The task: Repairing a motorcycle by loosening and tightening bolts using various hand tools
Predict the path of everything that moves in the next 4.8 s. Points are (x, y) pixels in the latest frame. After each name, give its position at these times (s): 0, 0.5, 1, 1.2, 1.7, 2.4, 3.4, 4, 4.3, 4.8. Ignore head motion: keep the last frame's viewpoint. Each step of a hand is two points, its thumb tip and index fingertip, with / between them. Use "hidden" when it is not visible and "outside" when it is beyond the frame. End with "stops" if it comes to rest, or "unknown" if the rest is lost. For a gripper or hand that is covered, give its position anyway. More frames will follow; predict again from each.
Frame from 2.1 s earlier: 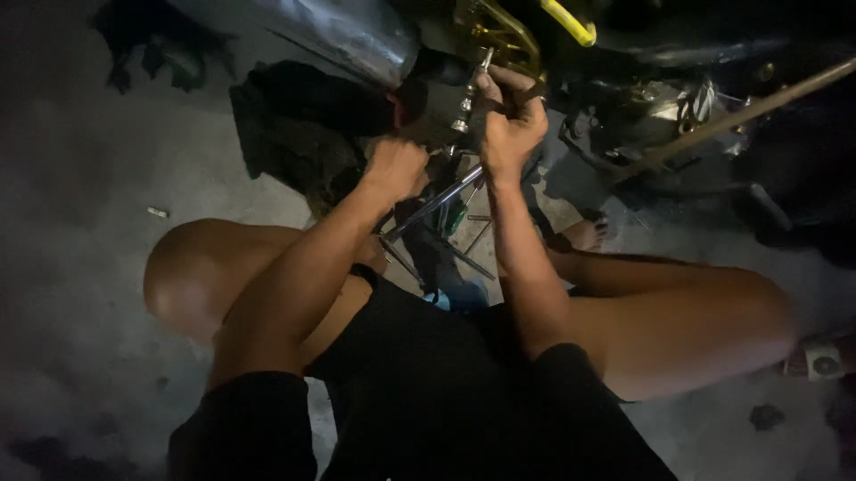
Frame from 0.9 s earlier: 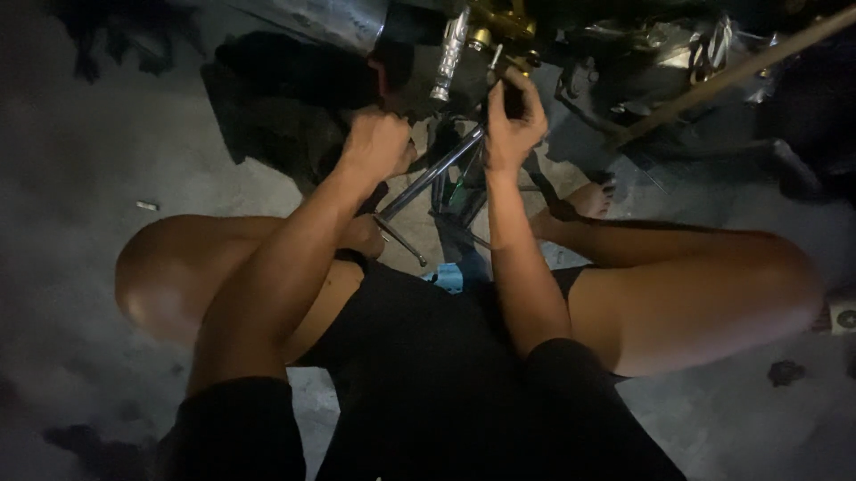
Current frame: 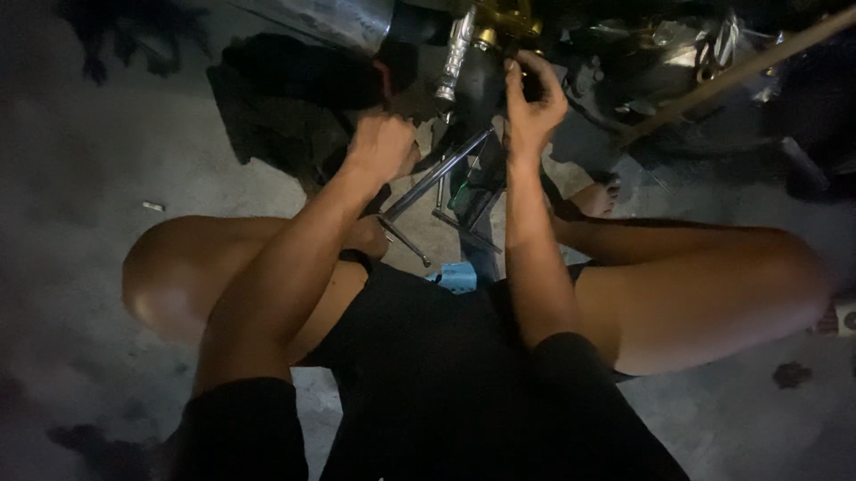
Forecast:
right hand: (513, 67)/(520, 55) (506, 68)/(516, 55) (507, 61)/(501, 50) (506, 55)/(499, 49) (520, 53)/(507, 48) (524, 63)/(512, 67) (541, 65)/(523, 64) (495, 62)/(487, 64) (492, 50)/(473, 52) (469, 71)/(471, 45)

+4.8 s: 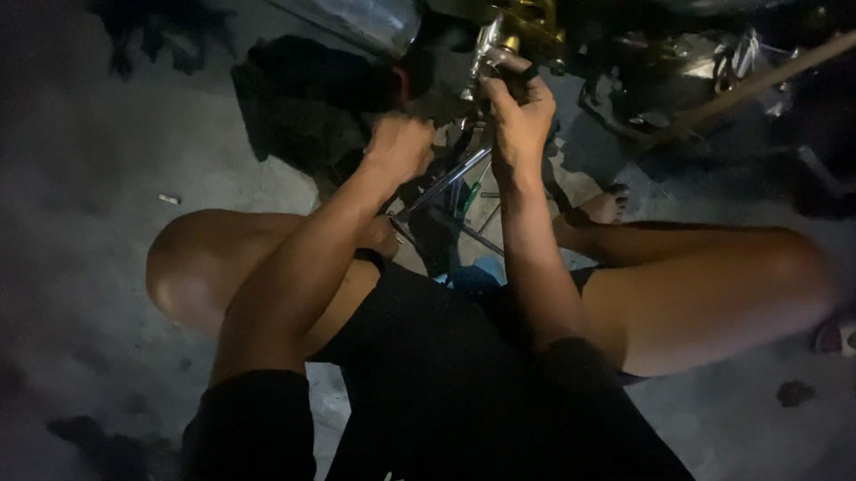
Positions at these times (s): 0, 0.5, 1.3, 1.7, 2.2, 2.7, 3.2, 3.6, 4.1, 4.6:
long dark T-handle wrench: hidden hidden (539, 135) (539, 135) (539, 135) (545, 135) (546, 143) (520, 166) (473, 211) (378, 158)
thin T-handle wrench: hidden hidden (509, 189) (509, 189) (488, 217) (478, 195) stops
small chrome socket wrench: hidden hidden (442, 129) (430, 147) (444, 148) (449, 167) (453, 185) (480, 139) hidden hidden
left hand: (422, 150)/(413, 147) (423, 148)/(418, 140) (439, 127)/(433, 113) (412, 118)/(400, 112) (408, 130)/(390, 126) (400, 129)/(388, 124) (435, 156)/(428, 149) (461, 149)/(467, 140) (479, 119)/(466, 115) (404, 75)/outside
right hand: (490, 82)/(493, 57) (515, 113)/(508, 127) (441, 158)/(446, 154) (431, 183)/(430, 171) (516, 163)/(519, 169) (523, 175)/(533, 171) (528, 190)/(527, 193) (528, 188)/(540, 196) (532, 243)/(537, 220) (513, 257)/(513, 219)

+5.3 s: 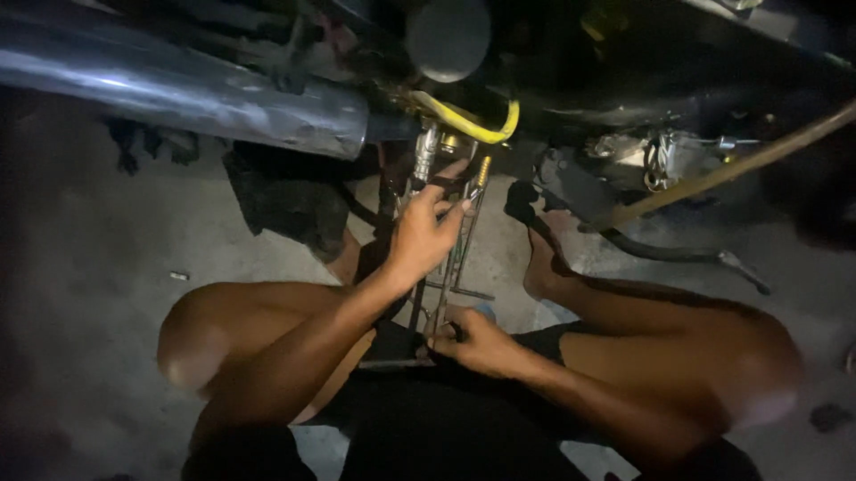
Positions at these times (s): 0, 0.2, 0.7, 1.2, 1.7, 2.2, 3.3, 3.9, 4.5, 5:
long dark T-handle wrench: (448, 267) (465, 259) (482, 250) (505, 254) (516, 298) (555, 380) (462, 297) (456, 232) stops
small chrome socket wrench: (471, 194) (477, 195) (483, 193) (494, 195) (479, 202) (474, 208) hidden hidden hidden hidden
left hand: (471, 202)/(463, 165) (467, 202)/(466, 159) (474, 200)/(476, 174) (484, 201)/(481, 169) (477, 205)/(459, 174) (466, 228)/(453, 203) (377, 234)/(375, 226) (382, 208)/(380, 212) (406, 214)/(400, 214) (420, 207)/(410, 200)
right hand: (432, 346)/(434, 337) (439, 342)/(442, 333) (444, 338)/(448, 333) (449, 320)/(452, 311) (466, 381)/(495, 274) (592, 330)/(596, 303) (491, 260)/(492, 253) (472, 240)/(474, 245) stops

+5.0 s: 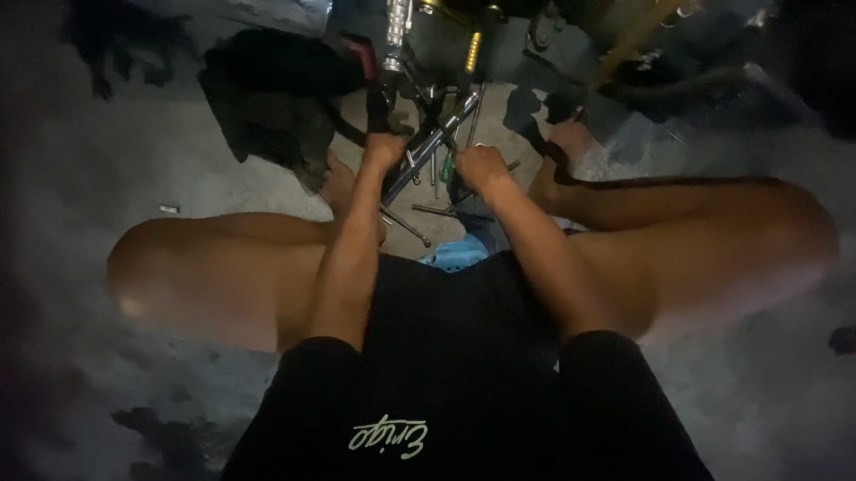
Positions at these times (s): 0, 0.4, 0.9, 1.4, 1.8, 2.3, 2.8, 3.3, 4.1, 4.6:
long dark T-handle wrench: (441, 134) (445, 137) (449, 144) (454, 152) hidden hidden hidden hidden hidden hidden
thick chrome T-handle socket wrench: (428, 150) (428, 150) (428, 150) (428, 150) (428, 150) (428, 150) (418, 124) hidden hidden (423, 173)
left hand: (411, 130)/(402, 125) (421, 54)/(411, 47) (399, 51)/(406, 55) (407, 52)/(375, 57) (405, 46)/(384, 51) (407, 46)/(388, 52) (400, 70)/(383, 56) (407, 54)/(403, 76) (436, 56)/(424, 79) (429, 76)/(427, 77)
right hand: (467, 163)/(468, 170) (464, 165)/(469, 169) (473, 163)/(473, 163) (482, 161)/(480, 162) (468, 149)/(481, 144) (460, 147)/(453, 128) (405, 138)/(397, 116) (401, 125)/(405, 130) (424, 104)/(418, 106) (445, 143)/(449, 125)

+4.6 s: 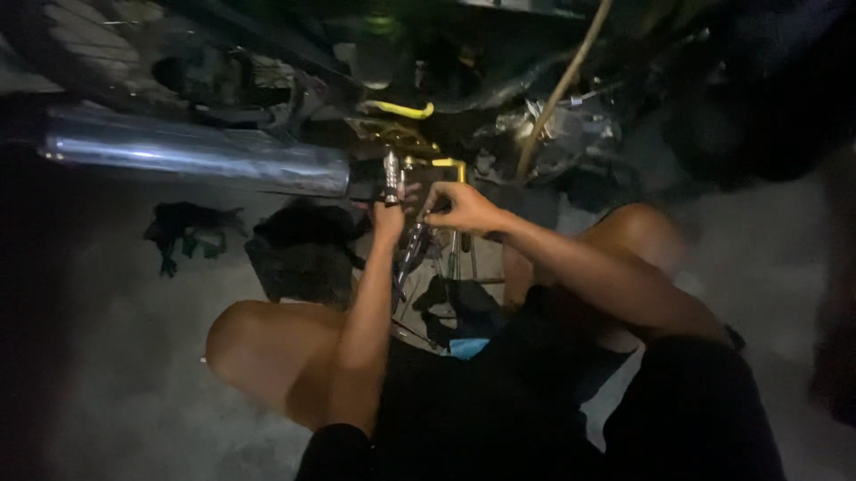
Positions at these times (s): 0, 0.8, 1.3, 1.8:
thick chrome T-handle socket wrench: (415, 247) (434, 236) (442, 227) (439, 224)
left hand: (408, 182)/(407, 184) (393, 209)/(389, 200) (396, 205)/(392, 194) (395, 203)/(392, 196)
right hand: (426, 222)/(427, 210) (401, 189)/(405, 180) (404, 192)/(402, 175) (397, 182)/(399, 175)

